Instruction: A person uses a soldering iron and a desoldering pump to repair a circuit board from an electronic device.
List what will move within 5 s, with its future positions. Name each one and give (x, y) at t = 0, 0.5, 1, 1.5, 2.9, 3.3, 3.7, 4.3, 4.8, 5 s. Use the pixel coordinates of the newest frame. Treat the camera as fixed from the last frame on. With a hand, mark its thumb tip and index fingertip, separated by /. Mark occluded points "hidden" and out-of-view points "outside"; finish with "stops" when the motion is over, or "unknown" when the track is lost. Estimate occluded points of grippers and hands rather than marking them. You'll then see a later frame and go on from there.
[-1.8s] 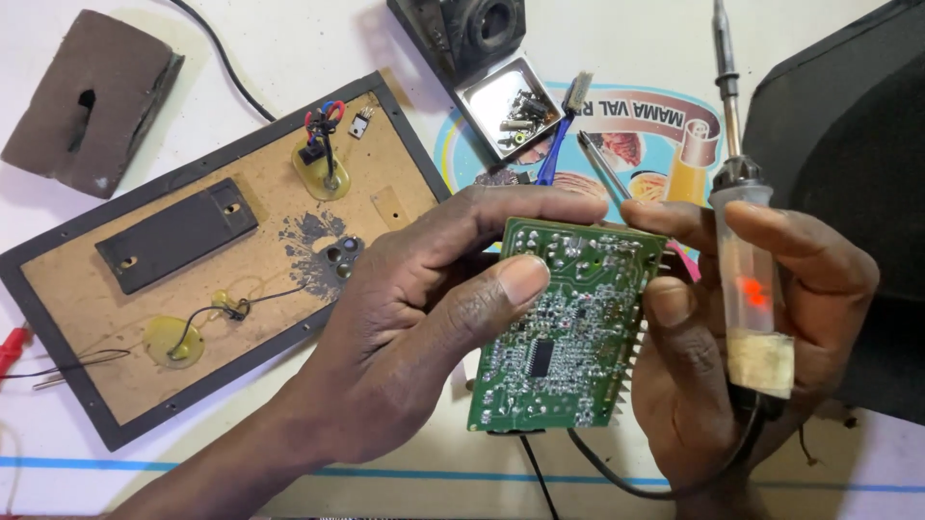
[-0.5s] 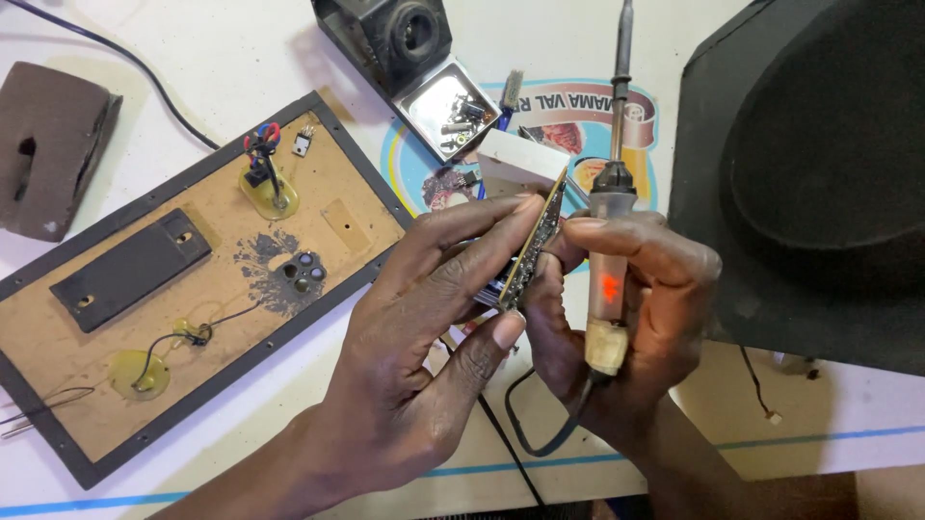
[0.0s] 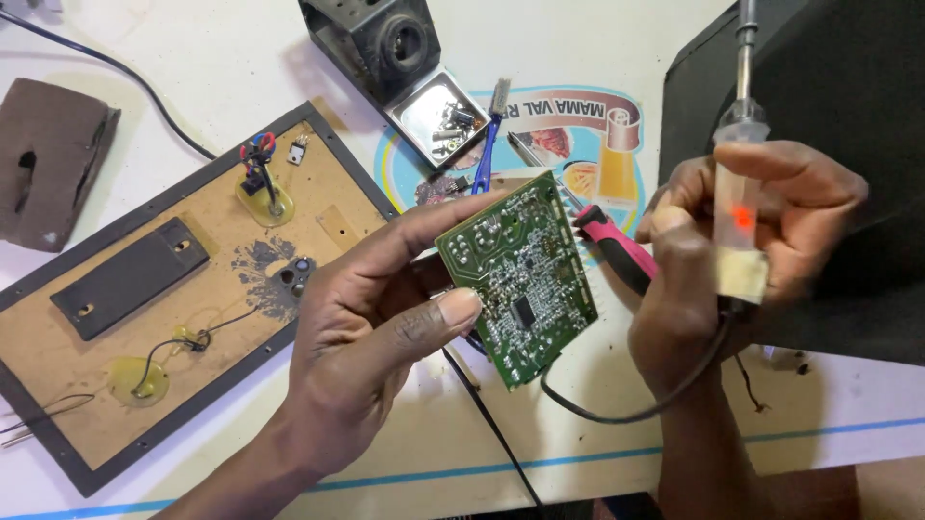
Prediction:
green circuit board with heatsink: (517, 282) (517, 302) (511, 304) (448, 207) (439, 212) (379, 181) (398, 191) (391, 193) stops
soldering iron with red light: (741, 166) (681, 186) (687, 194) (615, 157) (621, 157) (631, 271) (595, 287) (586, 290) stops
left hand: (462, 305)/(493, 203) (417, 304)/(486, 204) (405, 299)/(485, 205) (371, 273)/(382, 148) (412, 206)/(388, 168) (352, 159)/(326, 138) (368, 169)/(341, 155) (360, 169)/(332, 157) stops
right hand: (679, 213)/(739, 170) (634, 285)/(693, 217) (636, 287)/(706, 223) (585, 248)/(621, 160) (580, 231)/(610, 169) (681, 310)/(664, 265) (636, 309)/(607, 270) (626, 320)/(604, 279) stops

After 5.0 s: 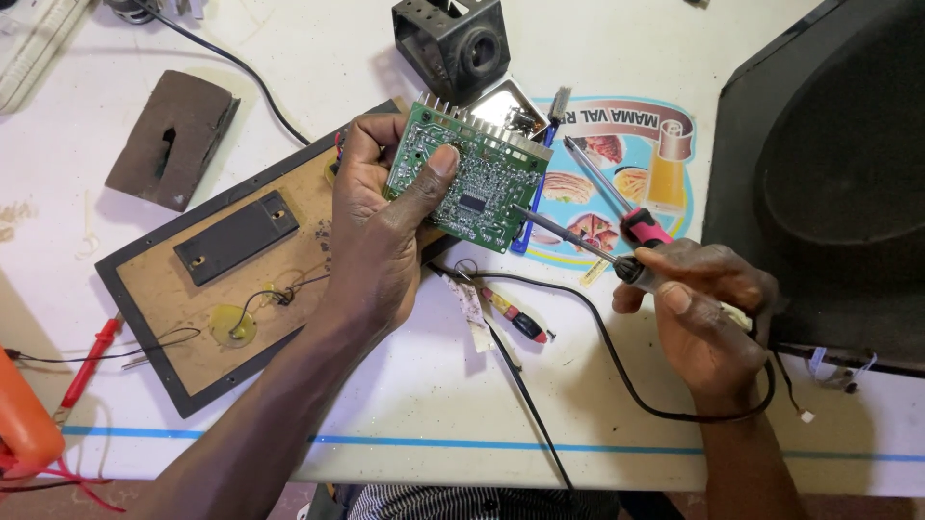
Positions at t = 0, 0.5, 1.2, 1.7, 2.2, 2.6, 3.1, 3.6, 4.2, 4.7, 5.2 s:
green circuit board with heatsink: (467, 176) (465, 174) (461, 173) (513, 162) (472, 163) (486, 179) (484, 175) (476, 179) (469, 182) (466, 181) (447, 156)
soldering iron with red light: (633, 272) (633, 270) (628, 268) (623, 269) (692, 262) (693, 297) (676, 298) (660, 300) (652, 295) (654, 289) (638, 329)
left hand: (449, 152)/(422, 140) (442, 154)/(416, 145) (447, 158)/(413, 147) (501, 216)/(482, 194) (452, 151)/(416, 145) (460, 165)/(430, 152) (460, 172)/(412, 165) (457, 168)/(406, 162) (455, 167)/(410, 159) (453, 167)/(407, 161) (448, 169)/(397, 164)
right hand: (672, 299)/(648, 260) (669, 296)/(653, 260) (662, 292)/(646, 258) (654, 292)/(639, 254) (745, 288)/(720, 250) (743, 332)/(719, 285) (727, 323)/(698, 287) (708, 330)/(686, 292) (697, 311)/(673, 284) (701, 297)/(667, 274) (689, 330)/(648, 307)

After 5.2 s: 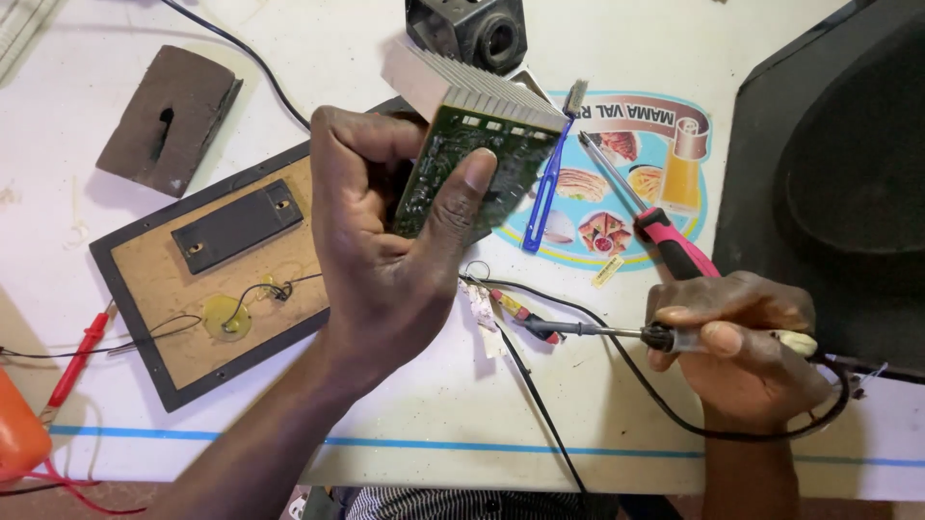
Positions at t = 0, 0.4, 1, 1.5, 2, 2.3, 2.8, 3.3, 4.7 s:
green circuit board with heatsink: (474, 152) (449, 149) (547, 251) (550, 252) (545, 240) (539, 236) (602, 227) (568, 236) (552, 285)
soldering iron with red light: (662, 338) (668, 291) (699, 284) (693, 289) (730, 276) (630, 193) (689, 189) (654, 196) (709, 330)
black-edged wooden panel: (282, 250) (282, 250) (282, 250) (282, 250) (282, 250) (291, 253) (270, 253) (266, 251) (236, 278)
left hand: (475, 166)/(419, 159) (433, 120)/(389, 132) (549, 223)/(515, 209) (544, 231)/(521, 217) (506, 286)/(521, 171) (493, 286)/(518, 137) (465, 257)/(486, 178) (471, 264)/(488, 191) (521, 347)/(543, 202)
right hand: (717, 341)/(673, 315) (678, 313)/(681, 280) (711, 314)/(722, 277) (702, 319)/(713, 282) (723, 317)/(689, 290) (532, 315)/(603, 182) (588, 281)/(661, 195) (552, 295)/(630, 203) (752, 389)/(727, 332)

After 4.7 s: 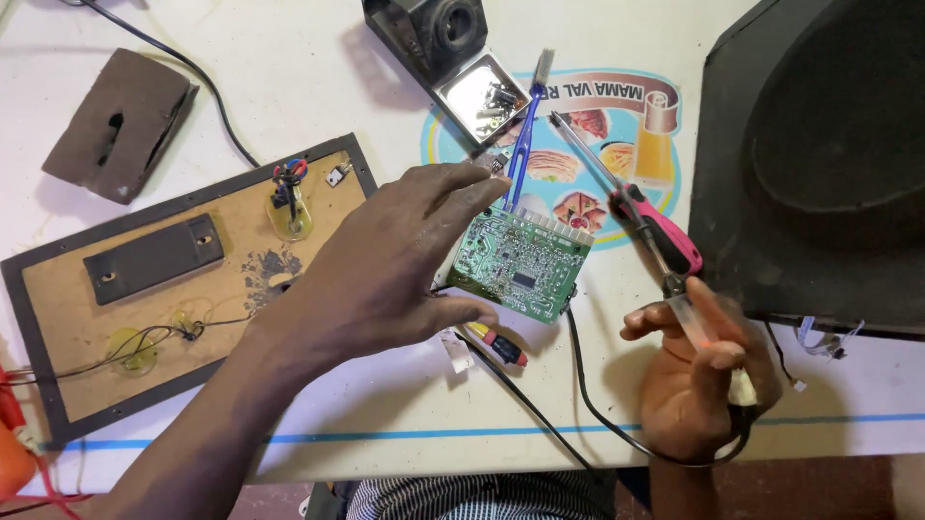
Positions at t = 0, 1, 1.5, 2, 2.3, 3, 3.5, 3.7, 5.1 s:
green circuit board with heatsink: (520, 263) (483, 238) (483, 236) (481, 232) (481, 233) (491, 199) (502, 213) (503, 215) (469, 144)
soldering iron with red light: (679, 296) (611, 317) (592, 307) (577, 303) (574, 299) (628, 66) (622, 106) (618, 106) (754, 285)
left hand: (496, 327)/(504, 180) (458, 293)/(482, 148) (450, 291)/(475, 142) (435, 278)/(471, 140) (443, 278)/(471, 141) (476, 274)/(418, 88) (472, 271)/(454, 146) (482, 279)/(459, 151) (483, 255)/(353, 122)
right hand: (721, 350)/(698, 297) (634, 339)/(640, 316) (607, 339)/(623, 311) (583, 337)/(590, 316) (578, 332)/(585, 313) (586, 217)/(627, 54) (565, 287)/(633, 106) (572, 289)/(629, 109) (734, 236)/(703, 181)

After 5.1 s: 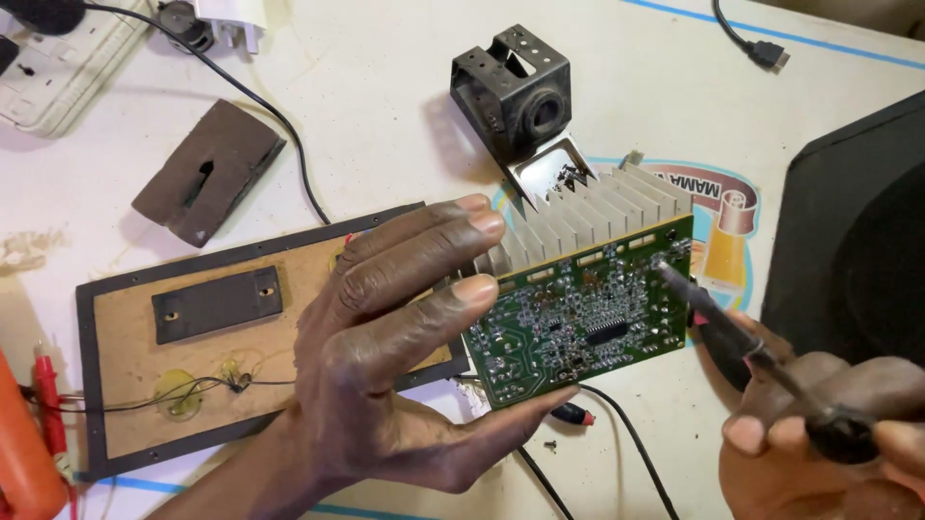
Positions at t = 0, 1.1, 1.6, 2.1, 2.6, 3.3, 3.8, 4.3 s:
green circuit board with heatsink: (581, 300) (578, 310) (574, 308) (566, 300) (577, 317) (525, 391) stops
soldering iron with red light: (838, 430) (729, 442) (724, 435) (709, 439) (857, 392) (888, 438) (772, 464) (760, 457)
left hand: (568, 398)/(477, 285) (585, 400)/(483, 295) (578, 397)/(478, 294) (573, 389)/(469, 285) (578, 422)/(472, 286) (491, 482)/(488, 293) (493, 472)/(495, 298) (493, 473)/(488, 289)
right hand: (815, 368)/(787, 304) (762, 466)/(767, 443) (750, 484)/(760, 455) (711, 458)/(737, 463) (896, 503)/(878, 391) (801, 416)/(859, 422) outside/(827, 507) (745, 483)/(815, 508)

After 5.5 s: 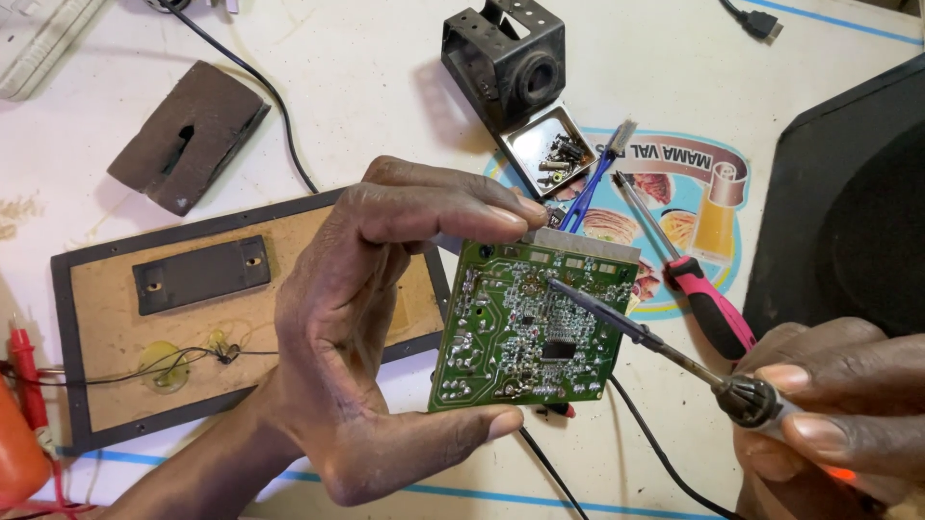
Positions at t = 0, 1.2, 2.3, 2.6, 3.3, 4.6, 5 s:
green circuit board with heatsink: (533, 321) (539, 318) (589, 333) (608, 352) (573, 305) (636, 387) (644, 384)
soldering iron with red light: (750, 402) (902, 283) (795, 278) (872, 303) (751, 249) (762, 400) (762, 401)
black soldering iron stand with tray: (522, 90) (522, 90) (522, 90) (522, 90) (522, 90) (559, 130) (539, 124)
left hand: (505, 415)/(495, 227) (502, 412)/(487, 218) (571, 427)/(573, 226) (580, 442)/(599, 241) (540, 373)/(580, 209) (596, 196)/(580, 210) (584, 165)/(578, 172)
right hand: (766, 452)/(805, 448) outside/(891, 305) (654, 429)/(812, 284) (660, 462)/(898, 325) (608, 386)/(748, 256) (636, 462)/(732, 410) (644, 458)/(736, 413)

